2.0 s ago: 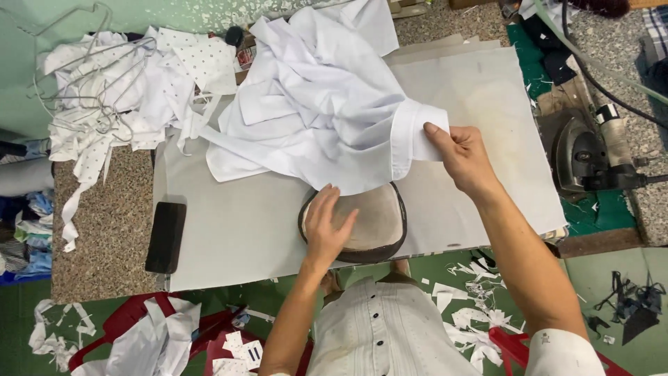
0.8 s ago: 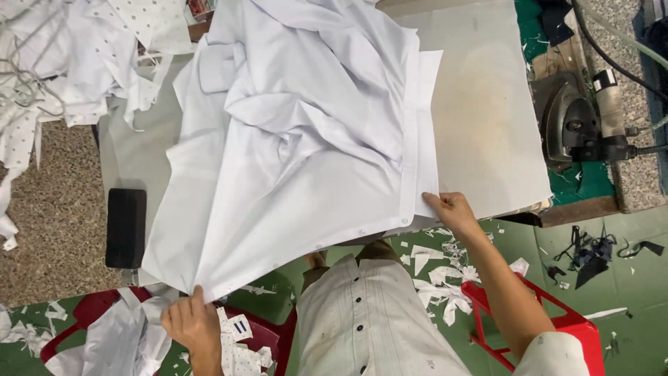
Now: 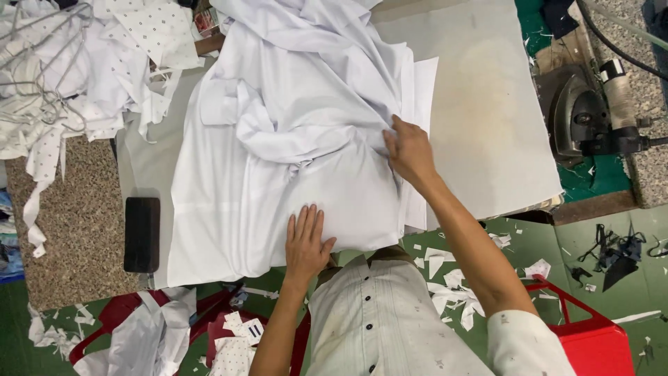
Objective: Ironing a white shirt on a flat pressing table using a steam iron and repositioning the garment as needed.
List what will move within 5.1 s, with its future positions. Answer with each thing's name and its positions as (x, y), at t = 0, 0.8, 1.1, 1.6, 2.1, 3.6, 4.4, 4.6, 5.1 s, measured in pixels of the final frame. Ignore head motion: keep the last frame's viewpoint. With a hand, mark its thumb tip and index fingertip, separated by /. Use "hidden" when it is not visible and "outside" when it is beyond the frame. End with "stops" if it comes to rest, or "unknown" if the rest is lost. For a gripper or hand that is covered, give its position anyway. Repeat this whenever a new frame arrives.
steam iron: (590, 117) (590, 117) (590, 117) (590, 117) (590, 117) (550, 124) (345, 223) (330, 237) (393, 186)
left hand: (336, 235)/(323, 208) (254, 254)/(247, 259) (221, 266)/(215, 275) (329, 220)/(322, 202) (356, 199)/(349, 170) (334, 231)/(301, 219) (323, 268)/(290, 256) (305, 288)/(276, 284) (327, 274)/(296, 277)
right hand: (384, 136)/(391, 119) (405, 211)/(421, 209) (426, 211)/(441, 201) (382, 190)/(375, 176) (375, 206)/(381, 186) (549, 117)/(559, 94) (334, 234)/(344, 213) (322, 267)/(321, 245) (379, 193)/(393, 174)

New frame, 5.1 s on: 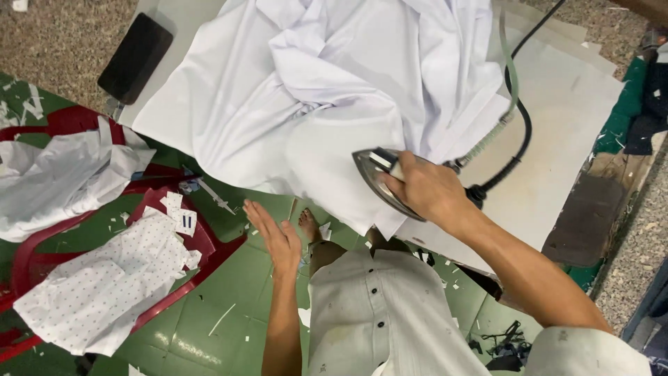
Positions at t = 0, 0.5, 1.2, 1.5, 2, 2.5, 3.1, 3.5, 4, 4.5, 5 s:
white shirt: (324, 94) (324, 94) (340, 92) (341, 89) (324, 77) (322, 73) (331, 86) (348, 68) (347, 111) (354, 115) (368, 92)
steam iron: (397, 183) (539, 209) (554, 176) (550, 175) (531, 174) (587, 232) (593, 240) stops
left hand: (284, 218)/(254, 202) (364, 173)/(342, 144) (219, 164)/(190, 154) (192, 168)/(208, 166) (226, 171)/(243, 167) (227, 173)/(242, 168) (213, 183)/(223, 175) (171, 102)/(185, 89) (172, 167)/(171, 148) (243, 223)/(241, 236) (313, 166)/(310, 144)
right hand: (380, 180)/(403, 173) (529, 187)/(547, 190) (520, 190)/(555, 187) (507, 201)/(523, 190) (557, 176)/(577, 149) (605, 231)/(646, 220) (397, 235)/(388, 245) (458, 191)/(449, 196) (477, 252)/(468, 251) (451, 253)/(455, 252) (335, 127)/(332, 122)

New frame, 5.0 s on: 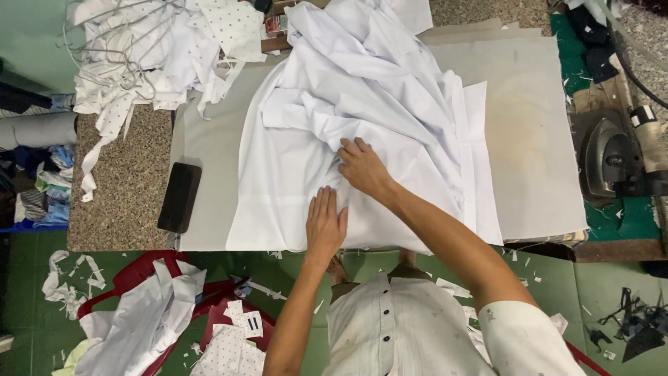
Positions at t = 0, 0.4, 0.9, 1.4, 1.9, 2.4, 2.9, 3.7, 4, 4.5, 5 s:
steam iron: (621, 159) (621, 159) (621, 159) (621, 159) (621, 159) (621, 159) (621, 159) (621, 159) (629, 159) (615, 165) (556, 182)
left hand: (346, 206)/(336, 190) (348, 202)/(342, 174) (362, 213)/(354, 192) (388, 187)/(382, 163) (364, 203)/(352, 179) (371, 206)/(355, 180) (359, 194)/(343, 177) (362, 203)/(338, 177) (455, 215)/(437, 181) (463, 225)/(451, 195) (365, 235)/(353, 208)
right hand: (349, 169)/(345, 167) (380, 190)/(379, 179) (391, 205)/(398, 183) (405, 202)/(420, 188) (383, 209)/(396, 188) (374, 207)/(385, 186) (369, 208)/(378, 187) (461, 194)/(470, 179) (609, 177)/outside (627, 139)/(642, 141) (571, 164)/(599, 144)

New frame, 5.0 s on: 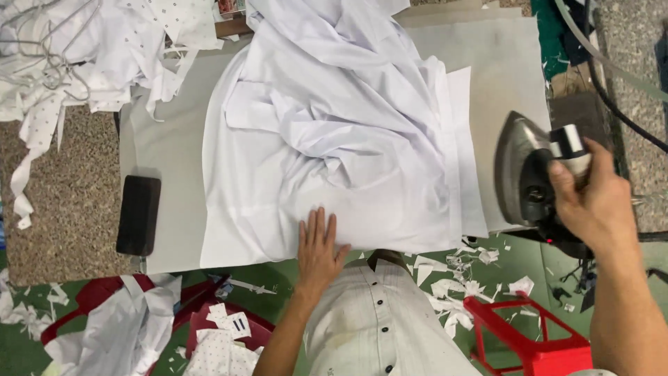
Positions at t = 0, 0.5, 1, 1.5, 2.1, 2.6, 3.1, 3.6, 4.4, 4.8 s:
steam iron: (538, 183) (340, 219) (330, 214) (356, 217) (410, 267) (332, 213) (331, 209) (395, 260) (407, 222) (364, 205)
dark rectangular pressing block: (139, 215) (144, 204) (145, 224) (193, 269) (337, 263) (207, 211) (205, 205) (245, 212) (299, 241) (296, 248)
left hand: (348, 244)/(334, 216) (161, 214)/(120, 206) (146, 217)/(135, 217) (184, 276)/(199, 255) (326, 283)/(354, 266) (209, 228)/(224, 197) (214, 224)/(223, 192) (249, 234)/(246, 203) (315, 257)/(316, 231) (307, 268)/(305, 248)
right hand: (555, 168)/(581, 145) (329, 217)/(351, 204) (315, 214)/(336, 209) (339, 224)/(359, 216) (411, 269)/(440, 259) (327, 213)/(353, 212) (327, 207)/(349, 210) (396, 260)/(422, 251) (393, 244)/(409, 219) (339, 242)/(358, 218)

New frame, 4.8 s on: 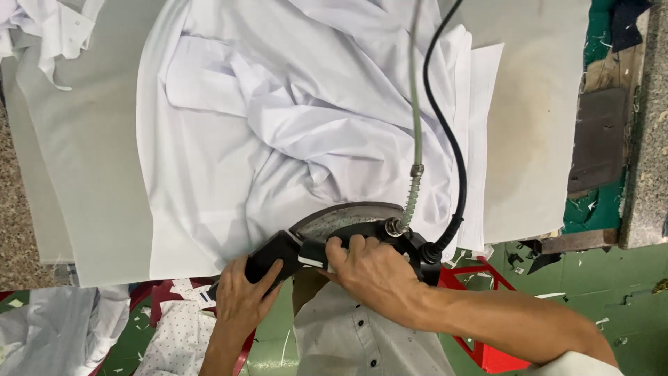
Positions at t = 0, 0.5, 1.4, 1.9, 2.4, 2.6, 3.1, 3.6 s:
white shirt: (308, 125) (308, 125) (308, 125) (308, 125) (329, 118) (334, 127) (357, 134) (397, 132)
steam iron: (355, 238) (389, 224) (595, 166) (617, 153) (626, 174) (632, 186) (655, 237) (655, 237)
dark rectangular pressing block: (266, 261) (267, 266) (534, 146) (538, 153) stops
rounded beige pressing pad: hidden hidden hidden hidden hidden hidden (276, 221) (284, 242)
left hand: (279, 281)/(278, 262) (276, 285)/(276, 264) (536, 166)/(552, 139) (370, 244)/(369, 233) (182, 239)/(156, 241) (187, 256)/(184, 258) (255, 223)/(253, 207) (230, 251)/(224, 226)
right hand: (321, 272)/(345, 245) (365, 253)/(386, 235) (631, 138)/(651, 144) (604, 175)/(652, 159) (424, 175)/(438, 158) (266, 256)/(267, 245) (429, 254)/(425, 240) (590, 217)/(622, 164)

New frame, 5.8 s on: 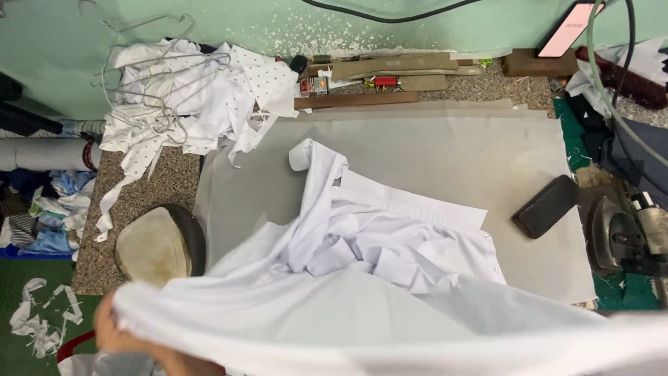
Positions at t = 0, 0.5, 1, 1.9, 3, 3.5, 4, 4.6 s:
white shirt: (365, 272) (376, 214) (385, 161) (361, 185) (350, 158) (352, 160) (357, 167) (361, 170)
steam iron: (621, 235) (621, 235) (621, 235) (621, 235) (621, 235) (621, 235) (621, 235) (635, 243)

